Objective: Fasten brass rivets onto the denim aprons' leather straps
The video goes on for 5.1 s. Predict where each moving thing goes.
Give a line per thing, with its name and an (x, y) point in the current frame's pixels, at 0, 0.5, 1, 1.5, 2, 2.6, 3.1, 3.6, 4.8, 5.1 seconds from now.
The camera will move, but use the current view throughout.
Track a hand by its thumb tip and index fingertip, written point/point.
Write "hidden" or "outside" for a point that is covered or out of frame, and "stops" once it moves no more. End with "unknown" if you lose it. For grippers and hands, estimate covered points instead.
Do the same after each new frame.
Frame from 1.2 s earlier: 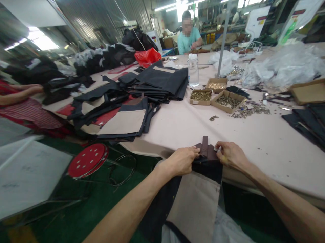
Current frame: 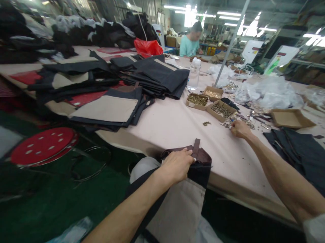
dark denim piece with beige panel and brown lining: (178, 189) (176, 196) (176, 198) (175, 196) (173, 189) (173, 187) (173, 189) (173, 194) (174, 197) (174, 193)
small metal fastener: (231, 126) (209, 138) (196, 153) (194, 153) hidden hidden hidden hidden hidden hidden
small metal fastener: hidden hidden hidden hidden hidden hidden hidden (225, 129) (193, 149) (193, 150)
right hand: (233, 130)/(232, 130) (212, 141)/(211, 141) (200, 156)/(197, 155) (197, 156)/(197, 157) (196, 154)/(199, 150) (230, 128)/(230, 129) (230, 129)/(231, 130) (227, 132)/(228, 133) (198, 154)/(197, 153) (195, 154)/(196, 151)

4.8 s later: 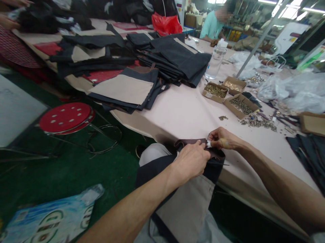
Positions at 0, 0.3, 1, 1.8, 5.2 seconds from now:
dark denim piece with beige panel and brown lining: (184, 184) (184, 181) (181, 186) (187, 207) (189, 123)
left hand: (202, 162)/(205, 160) (205, 160)/(205, 159) (205, 162)/(205, 160) (207, 166)/(202, 166) (162, 93)/(159, 93)
right hand: (213, 146)/(211, 145) (209, 146)/(211, 143) (209, 146)/(211, 143) (229, 161)/(225, 152) (206, 144)/(218, 113)

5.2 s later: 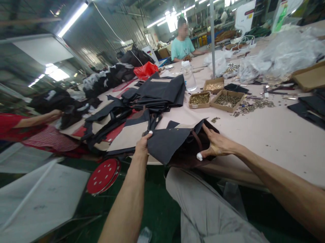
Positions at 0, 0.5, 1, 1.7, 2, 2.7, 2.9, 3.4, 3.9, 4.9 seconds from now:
dark denim piece with beige panel and brown lining: (182, 143) (183, 160) (188, 160) (188, 160) (187, 159) (188, 159) (188, 160) (188, 161) (188, 160) (182, 160)
left hand: (152, 129)/(151, 130) (220, 190)/(219, 183) (191, 145)/(194, 138) (197, 147)/(200, 142) (197, 143)/(201, 142) (197, 145)/(198, 141) (201, 144)/(199, 142) (202, 144)/(199, 142) (201, 144)/(200, 141) (199, 141)/(201, 139)
right hand: (200, 156)/(201, 123) (191, 146)/(198, 123) (214, 144)/(206, 138) (213, 147)/(209, 143) (212, 144)/(208, 144) (210, 146)/(208, 146) (211, 145)/(210, 147) (211, 143)/(212, 147) (210, 143)/(210, 142) (236, 116)/(236, 116)

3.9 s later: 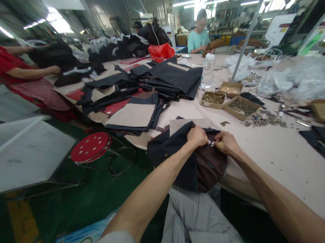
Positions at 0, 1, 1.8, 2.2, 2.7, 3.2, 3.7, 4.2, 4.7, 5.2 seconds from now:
dark denim piece with beige panel and brown lining: (189, 155) (183, 153) (188, 156) (187, 156) (187, 156) (187, 156) (184, 153) stops
small metal fastener: hidden hidden (245, 126) (242, 128) (211, 143) (209, 142) hidden hidden hidden hidden
left hand: (207, 143)/(206, 139) (206, 139)/(208, 138) (207, 143)/(209, 140) (207, 143)/(209, 140) (207, 144)/(209, 140) (205, 144)/(208, 140) (203, 141)/(206, 137) (199, 142)/(204, 139) (200, 140)/(204, 138) (202, 139)/(204, 136)
right hand: (216, 144)/(216, 144) (246, 126)/(246, 126) (246, 128)/(248, 128) (245, 129)/(247, 132) (215, 146)/(214, 146) (214, 145)/(214, 144) (212, 143)/(213, 140) (210, 144)/(212, 141) (266, 126)/(262, 123) (261, 123)/(259, 122)

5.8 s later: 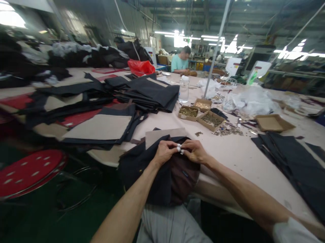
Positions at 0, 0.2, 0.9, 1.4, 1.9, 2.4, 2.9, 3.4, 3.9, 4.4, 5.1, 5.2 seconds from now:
dark denim piece with beige panel and brown lining: (160, 167) (166, 172) stops
small metal fastener: (181, 148) (184, 151) (183, 152) (179, 148) (181, 151) (184, 153) (189, 157) (192, 157) (189, 158) stops
left hand: (183, 150)/(183, 147) (184, 153)/(183, 150) (182, 153)/(183, 149) (180, 148)/(178, 145) (180, 149)/(179, 149) (183, 155)/(184, 156) (185, 160)/(186, 157) stops
right hand: (185, 151)/(182, 150) (184, 152)/(184, 151) (185, 156)/(182, 152) (185, 156)/(181, 154) (187, 154)/(184, 153) (188, 154)/(186, 153) (193, 160)/(192, 159) (194, 160)/(193, 157) (193, 160)/(192, 161) stops

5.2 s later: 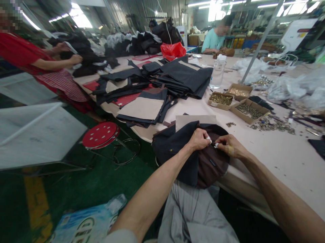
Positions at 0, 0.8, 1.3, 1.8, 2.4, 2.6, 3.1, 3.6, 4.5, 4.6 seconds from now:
left hand: (209, 142)/(210, 142) (209, 142)/(208, 141) (209, 142)/(208, 141) (209, 142)/(208, 142) (209, 142)/(209, 141) (208, 143)/(209, 141) (207, 142)/(210, 141) (207, 141)/(210, 139) (208, 136)/(205, 134) (208, 136)/(204, 134)
right hand: (217, 147)/(217, 148) (214, 144)/(215, 147) (215, 144)/(216, 147) (217, 145)/(217, 148) (216, 146)/(212, 143) (213, 144)/(213, 144) (213, 142)/(216, 143) (213, 141)/(214, 140) (210, 142)/(207, 138) (210, 142)/(207, 138)

